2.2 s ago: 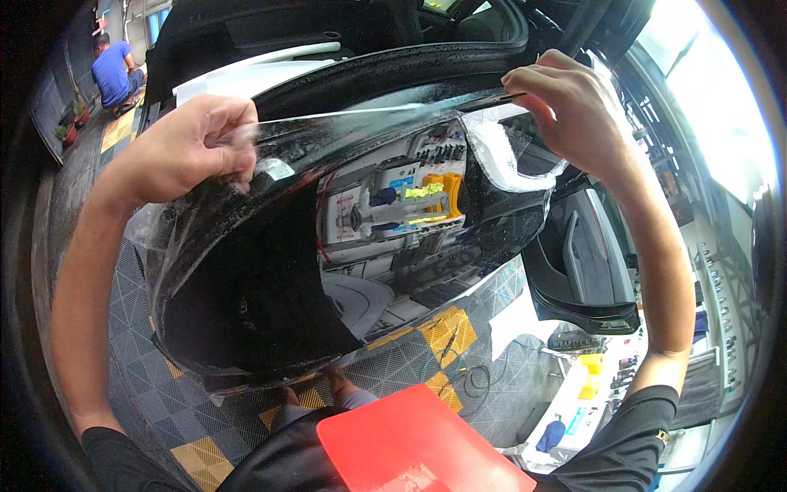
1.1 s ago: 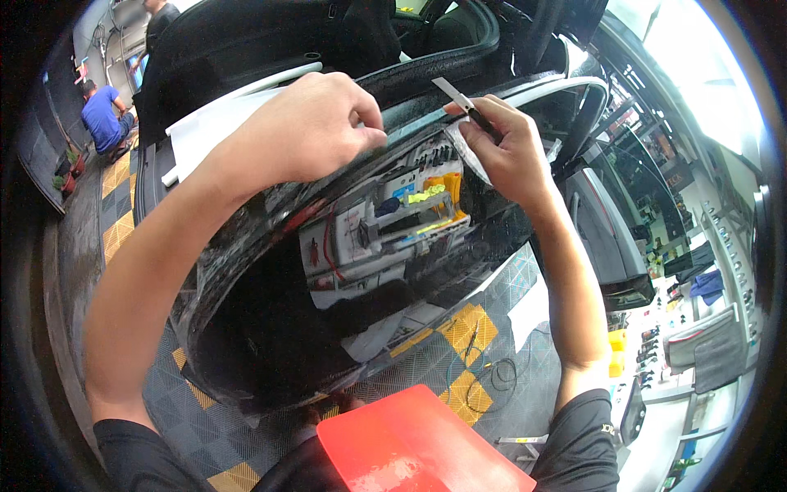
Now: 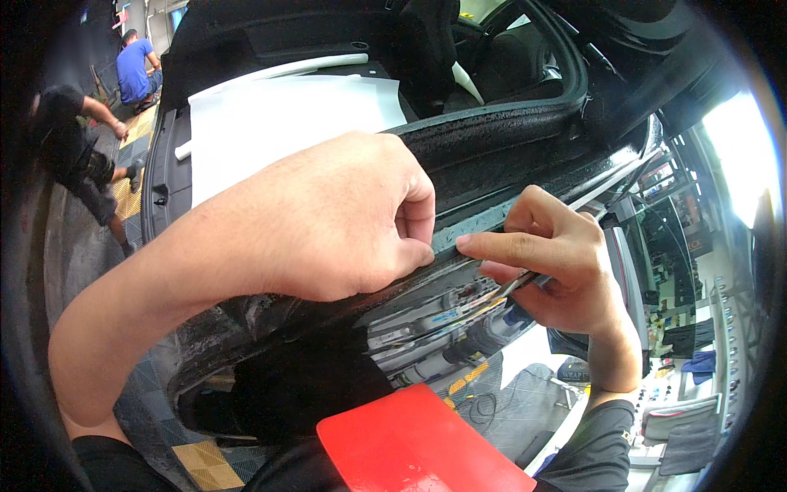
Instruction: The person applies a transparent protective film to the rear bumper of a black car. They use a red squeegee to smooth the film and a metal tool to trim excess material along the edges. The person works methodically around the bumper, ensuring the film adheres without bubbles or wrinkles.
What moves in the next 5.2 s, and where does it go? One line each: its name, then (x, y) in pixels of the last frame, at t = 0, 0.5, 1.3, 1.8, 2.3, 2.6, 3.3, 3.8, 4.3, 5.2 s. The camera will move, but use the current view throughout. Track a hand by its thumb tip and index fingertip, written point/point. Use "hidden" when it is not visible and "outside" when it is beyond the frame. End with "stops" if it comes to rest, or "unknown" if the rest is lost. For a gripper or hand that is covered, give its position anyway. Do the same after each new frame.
black utility knife: (516, 284) (522, 301) (550, 318) (334, 434) (304, 425) (293, 388) (291, 381) (291, 383) (296, 384) (290, 385)
transparent film strip: (252, 317) (261, 328) (246, 291) (244, 295) (249, 289) (264, 296) (276, 312) (284, 315) (280, 319) (277, 324)
left hand: (407, 256)/(389, 249) (421, 263)/(392, 253) (318, 216)/(321, 190) (321, 270)/(267, 218) (323, 303)/(316, 234) (348, 285)/(330, 265) (361, 293)/(332, 269) (365, 299)/(343, 272) (363, 302)/(337, 278) (364, 307)/(328, 281)
right hand: (514, 272)/(476, 247) (503, 277)/(484, 257) (530, 354)/(532, 311) (323, 454)/(371, 419) (289, 439)/(338, 415) (266, 402)/(306, 394) (272, 386)/(315, 381) stops

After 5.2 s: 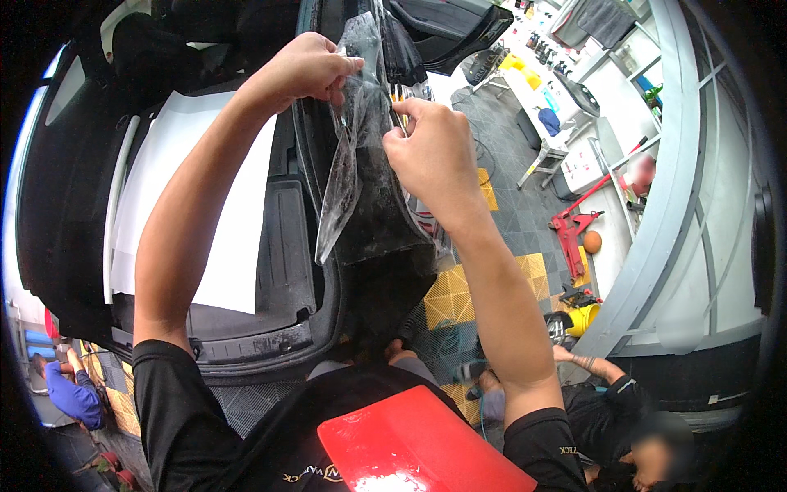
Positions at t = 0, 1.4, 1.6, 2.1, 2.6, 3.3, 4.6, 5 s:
black utility knife: (397, 121) (407, 185) (409, 194) (424, 218) (432, 234) (455, 252) (461, 246) (457, 245)
transparent film strip: (352, 135) (340, 140) (337, 144) (325, 151) (312, 162) (291, 177) (309, 262) (346, 254)
left hand: (366, 62)/(342, 80) (316, 63)/(289, 86) (304, 67)/(279, 88) (282, 73)/(264, 94) (261, 90)/(247, 109) (225, 124)/(222, 140) (250, 314)/(258, 323) (309, 306)/(294, 306)
right hand: (398, 129)/(401, 107) (420, 206)/(416, 178) (425, 218)/(419, 190) (434, 242)/(428, 212) (445, 250)/(433, 225) (461, 260)/(451, 235) (476, 268)/(469, 248) (473, 265)/(466, 246)

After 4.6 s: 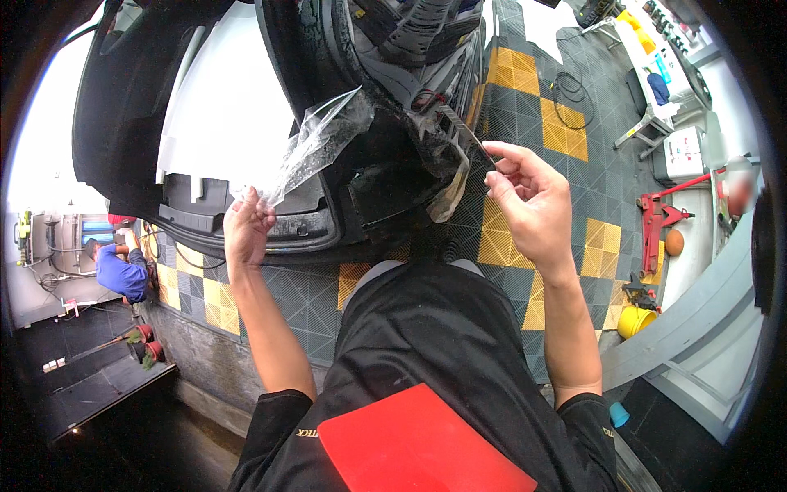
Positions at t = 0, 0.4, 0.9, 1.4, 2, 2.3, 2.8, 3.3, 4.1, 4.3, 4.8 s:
black utility knife: (475, 143) (463, 135) (417, 119) (419, 122) (422, 117) (426, 123) (426, 125) (431, 134) (422, 151) (421, 158) (424, 179)
transparent film strip: (317, 141) (330, 128) (358, 124) (363, 126) (361, 128) (356, 133) (355, 142) (357, 148) (348, 171) (337, 174) (338, 199)
left hand: (247, 186)/(254, 196) (273, 175)/(267, 175) (350, 96)/(349, 93) (351, 96)/(349, 95) (348, 96)/(346, 98) (342, 101)/(342, 103) (337, 111)/(336, 113) (335, 120)/(336, 122) (330, 142)/(327, 148) (322, 149)/(319, 154) (309, 184)/(307, 190)
right hand: (491, 176)/(485, 147) (481, 168)/(476, 140) (440, 139)/(427, 113) (439, 141)/(426, 113) (446, 142)/(429, 114) (452, 149)/(436, 122) (460, 159)/(442, 132) (461, 168)/(445, 139) (428, 175)/(428, 150) (425, 173)/(426, 156) (426, 187)/(429, 174)

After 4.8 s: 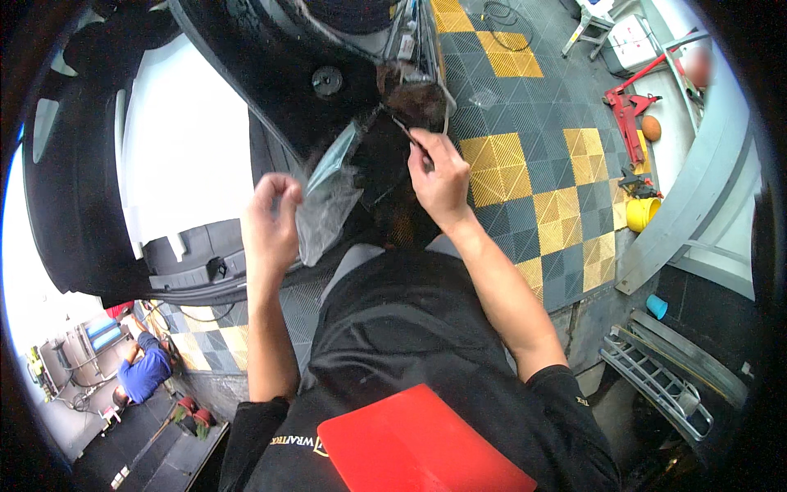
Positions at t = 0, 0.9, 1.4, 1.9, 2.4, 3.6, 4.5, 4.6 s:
black utility knife: (412, 138) (442, 172) (479, 144) (450, 92) (426, 84) (418, 82) (433, 84) (435, 85)
transparent film strip: (330, 191) (335, 205) (413, 197) (429, 168) (418, 154) (420, 150) (417, 135) (417, 135)
left hand: (295, 186)/(295, 194) (305, 230)/(298, 225) (359, 96)/(330, 90) (370, 84)/(360, 88) (370, 87)/(363, 88) (367, 89)/(362, 88) (360, 90)/(357, 92) (360, 90)/(357, 92)
right hand: (417, 145)/(415, 131) (457, 176)/(451, 163) (494, 156)/(488, 144) (461, 101)/(460, 87) (450, 93)/(446, 77) (444, 89)/(440, 76) (455, 91)/(451, 78) (456, 91)/(452, 78)

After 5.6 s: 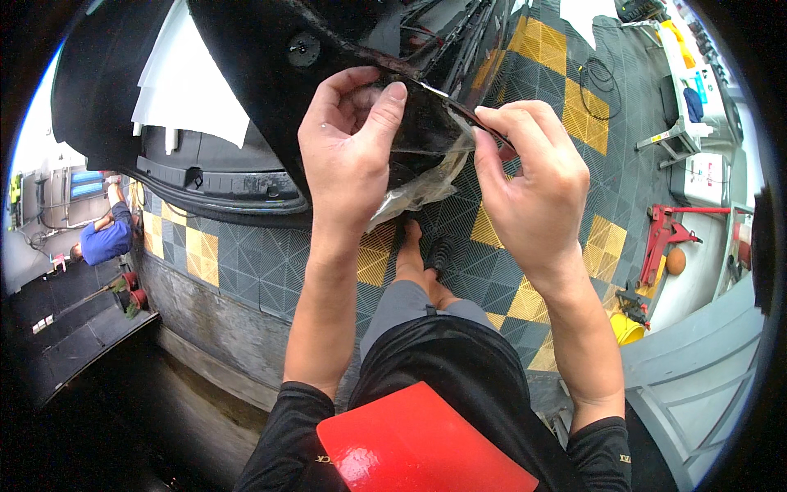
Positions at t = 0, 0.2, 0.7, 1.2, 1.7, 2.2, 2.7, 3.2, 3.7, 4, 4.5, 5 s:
black utility knife: (465, 111) (460, 110) (469, 119) (479, 135) (488, 145) (487, 163) (483, 161) (487, 164) (530, 232) (529, 256) (527, 257) (508, 210)
transparent film strip: (421, 160) (422, 161) (422, 162) (421, 163) (419, 162) (418, 162) (416, 166) (425, 169) (407, 193) (370, 268) (352, 306) (387, 288)
left hand: (400, 86)/(381, 74) (397, 90)/(393, 91) (387, 95)/(384, 102) (386, 100)/(385, 105) (384, 105)/(384, 107) (382, 110)/(382, 112) (375, 131)/(375, 132) (388, 146)/(383, 154) (425, 247)/(426, 242) (318, 304)/(316, 301) (351, 288)/(336, 284) (431, 163)/(406, 144)
right hand: (486, 133)/(487, 116) (484, 129)/(485, 113) (492, 138)/(490, 118) (492, 149)/(494, 131) (498, 164)/(505, 150) (487, 171)/(493, 155) (487, 177)/(494, 163) (492, 180)/(498, 168) (526, 245)/(531, 238) (527, 274)/(529, 269) (526, 272)/(529, 268) (511, 225)/(507, 215)

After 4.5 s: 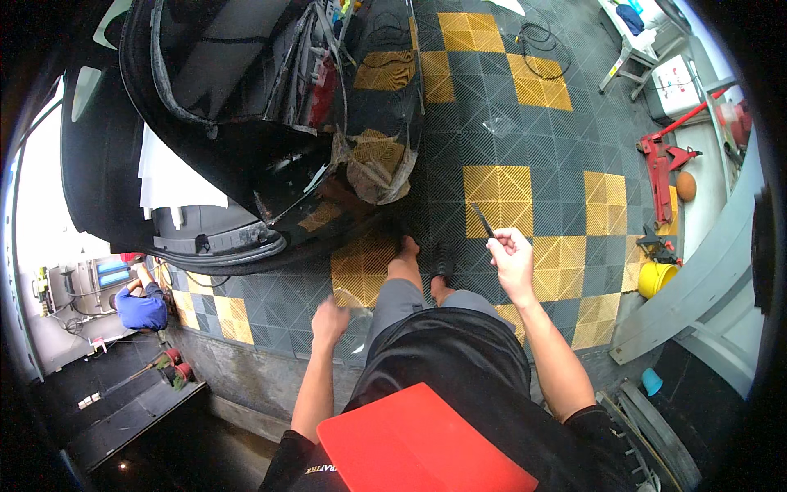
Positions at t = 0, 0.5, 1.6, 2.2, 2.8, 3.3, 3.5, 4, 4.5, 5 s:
black utility knife: (484, 224) (438, 185) hidden (456, 184) (381, 131) (375, 138) (378, 139) (368, 143) (369, 145) (374, 153)
transparent film strip: (354, 322) (383, 299) (383, 299) (383, 299) hidden hidden hidden hidden hidden hidden
left hand: (346, 304)/(335, 305) (345, 170)/(323, 164) (326, 179)/(317, 186) (349, 158)/(332, 158) (349, 145)/(342, 148) (343, 149)/(339, 145) (342, 150)/(339, 146) (339, 153)/(335, 149) (334, 156)/(332, 151) (337, 154)/(328, 154)
right hand: (489, 238)/(491, 235) (444, 198)/(439, 191) (591, 166)/(566, 155) (477, 195)/(451, 175) (422, 131)/(387, 122) (413, 139)/(376, 129) (411, 138)/(375, 128) (408, 144)/(372, 132) (406, 148)/(373, 134) (412, 154)/(383, 141)

